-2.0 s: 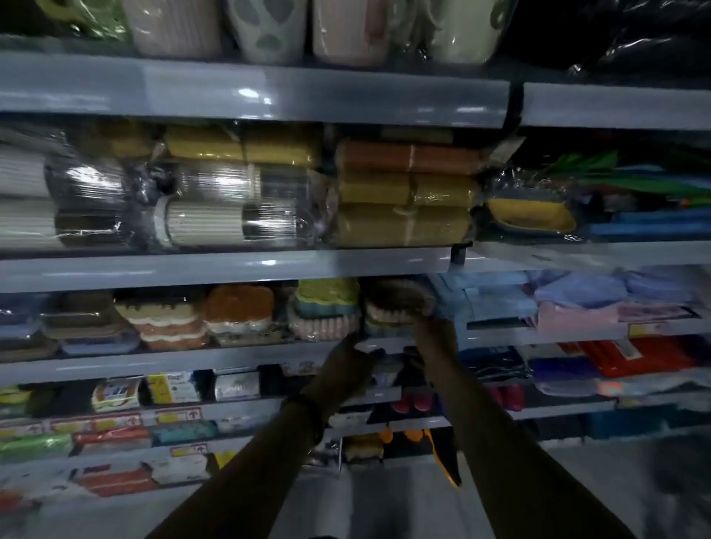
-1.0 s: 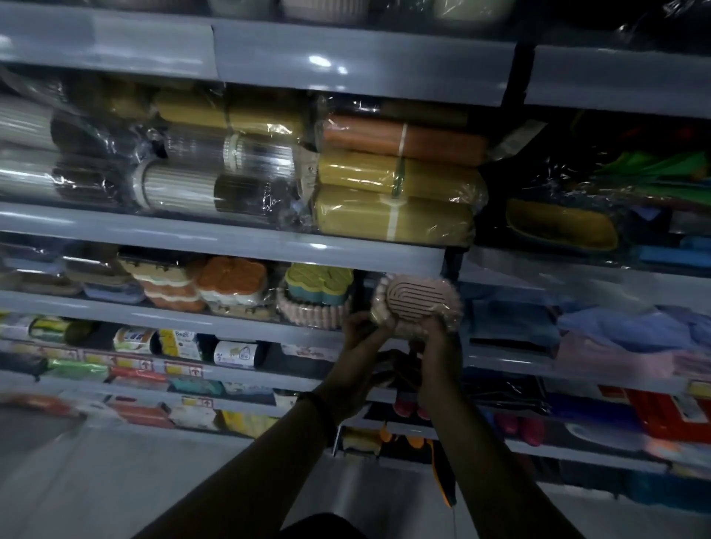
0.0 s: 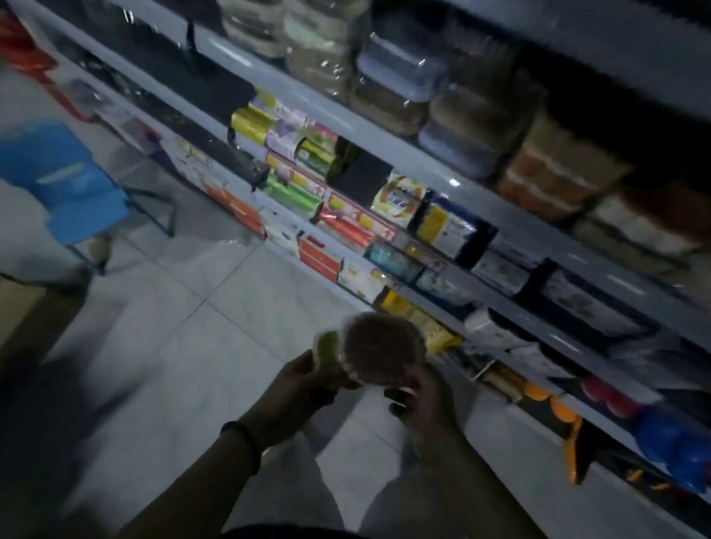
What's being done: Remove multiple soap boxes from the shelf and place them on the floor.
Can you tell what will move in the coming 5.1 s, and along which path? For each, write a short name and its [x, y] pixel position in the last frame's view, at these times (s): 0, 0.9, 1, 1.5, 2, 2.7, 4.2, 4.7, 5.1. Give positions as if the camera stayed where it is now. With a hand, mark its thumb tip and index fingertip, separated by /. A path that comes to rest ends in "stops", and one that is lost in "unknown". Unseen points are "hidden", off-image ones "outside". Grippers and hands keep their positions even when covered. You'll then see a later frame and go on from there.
pink ribbed oval soap dish: [382, 349] [334, 325] [332, 321] stops
green flower-shaped soap box: [330, 358] [303, 322] [300, 321] stops
green flower-shaped soap box: outside outside outside outside outside outside outside [510, 347] [322, 328]
pink ribbed oval soap dish: outside outside outside outside outside outside outside [438, 320] [270, 340]
left hand: [345, 374]/[345, 357] [297, 320]/[292, 324] [294, 318]/[292, 325] [304, 329]/[304, 329] [326, 301]/[326, 296] [686, 372]/[672, 341] outside [440, 351]/[447, 340] [255, 336]/[246, 339]
right hand: [402, 367]/[397, 366] [339, 334]/[340, 332] [336, 332]/[338, 328] [336, 331]/[342, 329] [358, 300]/[374, 287] outside outside [521, 376]/[529, 356] [332, 332]/[333, 336]

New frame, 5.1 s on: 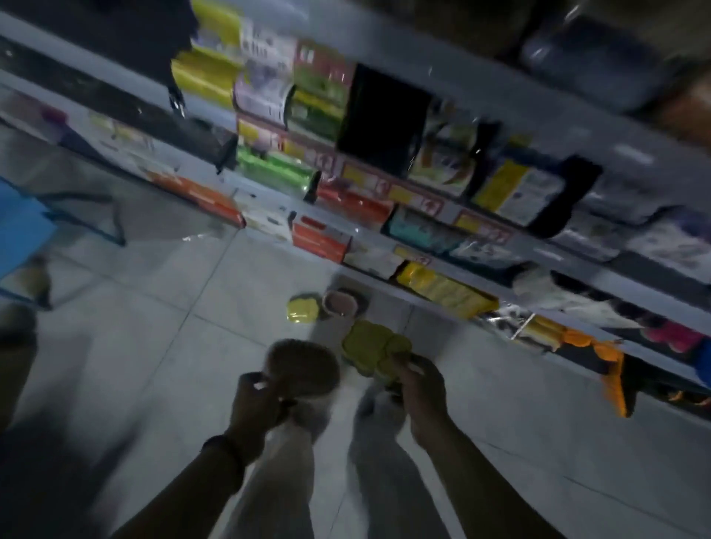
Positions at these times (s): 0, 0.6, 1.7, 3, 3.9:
green flower-shaped soap box: [375, 349] [337, 333] stops
pink ribbed oval soap dish: [302, 368] [297, 335] hidden hidden hidden
left hand: [288, 376]/[275, 380] [294, 334]/[292, 341] [304, 319]/[302, 316] outside outside
right hand: [392, 354]/[393, 356] [346, 335]/[347, 337] [336, 320]/[346, 305] outside outside

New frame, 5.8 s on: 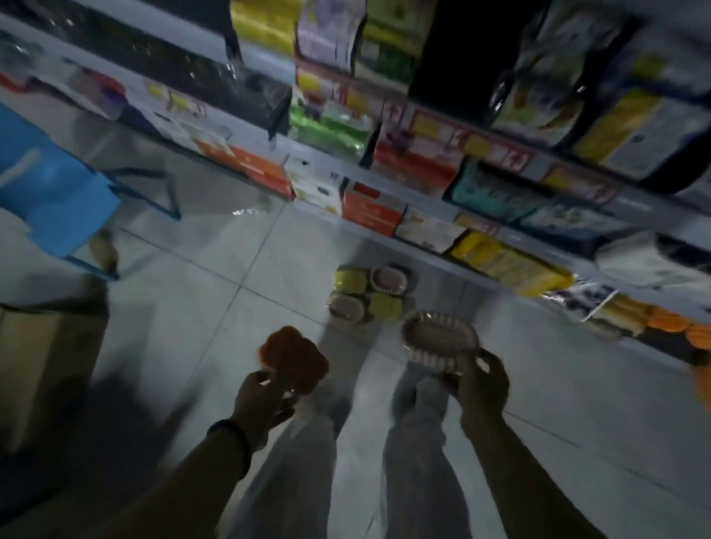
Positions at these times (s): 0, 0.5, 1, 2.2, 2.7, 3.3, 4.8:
pink ribbed oval soap dish: [440, 339] [396, 335] [375, 333] stops
orange flower-shaped soap box: [293, 358] [318, 343] [332, 335] stops

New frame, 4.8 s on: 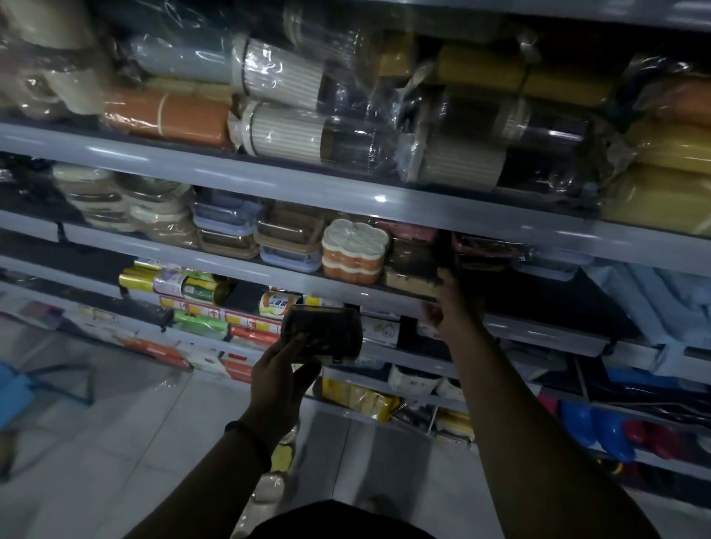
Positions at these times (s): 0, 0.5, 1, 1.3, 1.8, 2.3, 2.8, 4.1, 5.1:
black rectangular soap box: hidden [208, 400] [81, 478] [107, 485] [170, 477] [187, 480] stops
black rectangular soap box: [414, 270] [371, 358] [198, 459] [194, 439] [212, 443] stops
right hand: [438, 265]/[432, 288] [376, 369]/[388, 371] [190, 452]/[212, 463] [188, 435]/[208, 429] [210, 435]/[217, 432] [215, 435]/[218, 431] [181, 416]/[191, 409] [288, 309]/[287, 323] [384, 242]/[392, 250]

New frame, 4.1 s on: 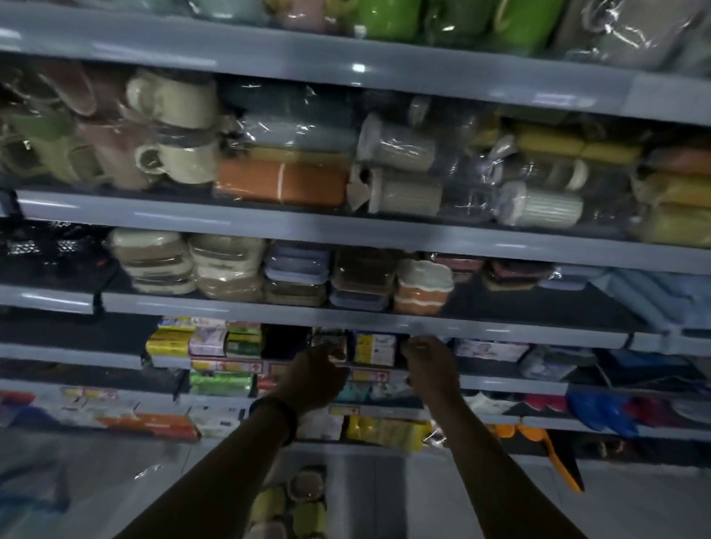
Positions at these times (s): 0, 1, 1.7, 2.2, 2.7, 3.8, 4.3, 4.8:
white and orange flower-shaped soap box: [423, 281] [427, 280] [365, 376] outside outside outside stops
white and orange flower-shaped soap box: [419, 303] [426, 302] [356, 407] outside outside hidden outside outside
left hand: [349, 369]/[345, 358] [446, 312]/[425, 298] [349, 404]/[344, 402] outside outside outside [199, 501]/[195, 495] [281, 383]/[275, 377]
right hand: [401, 346]/[402, 360] [459, 276]/[457, 282] [394, 379]/[386, 382] outside outside outside [222, 516]/[240, 479] [331, 352]/[341, 349]

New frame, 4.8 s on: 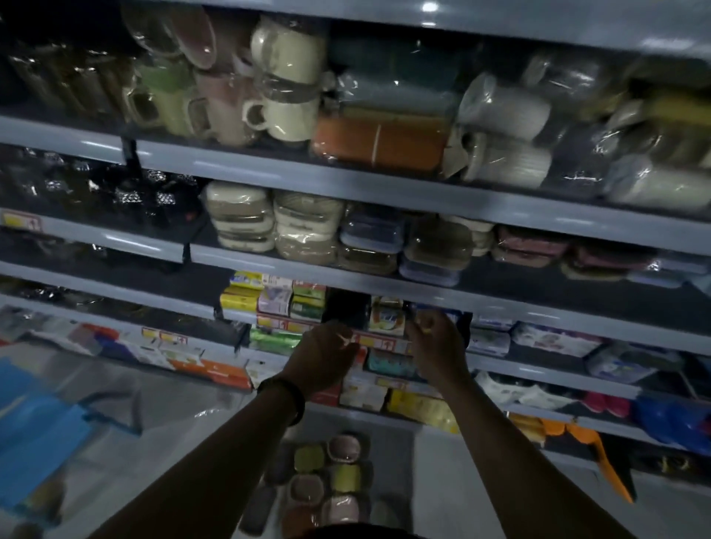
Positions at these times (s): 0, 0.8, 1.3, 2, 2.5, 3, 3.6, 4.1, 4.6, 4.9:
brown translucent soap box: [438, 243] [442, 246] [461, 246] [337, 341] [191, 486] [238, 515] [221, 538] [207, 529] [207, 529] hidden
blue translucent soap box: [429, 272] [435, 273] [452, 273] [325, 369] [161, 529] outside outside outside hidden hidden
left hand: [357, 344]/[349, 337] [448, 289]/[431, 258] [455, 250]/[433, 255] [296, 359]/[308, 360] [139, 520]/[145, 518] outside outside [233, 535]/[234, 538] [230, 443]/[230, 443] [281, 379]/[278, 375]
right hand: [409, 320]/[416, 319] [471, 235]/[460, 248] [479, 247]/[466, 256] [371, 341]/[361, 340] [212, 458]/[211, 471] [238, 505]/[249, 504] [232, 524]/[229, 522] [235, 502]/[237, 498] [236, 428]/[240, 415] [281, 375]/[285, 365]

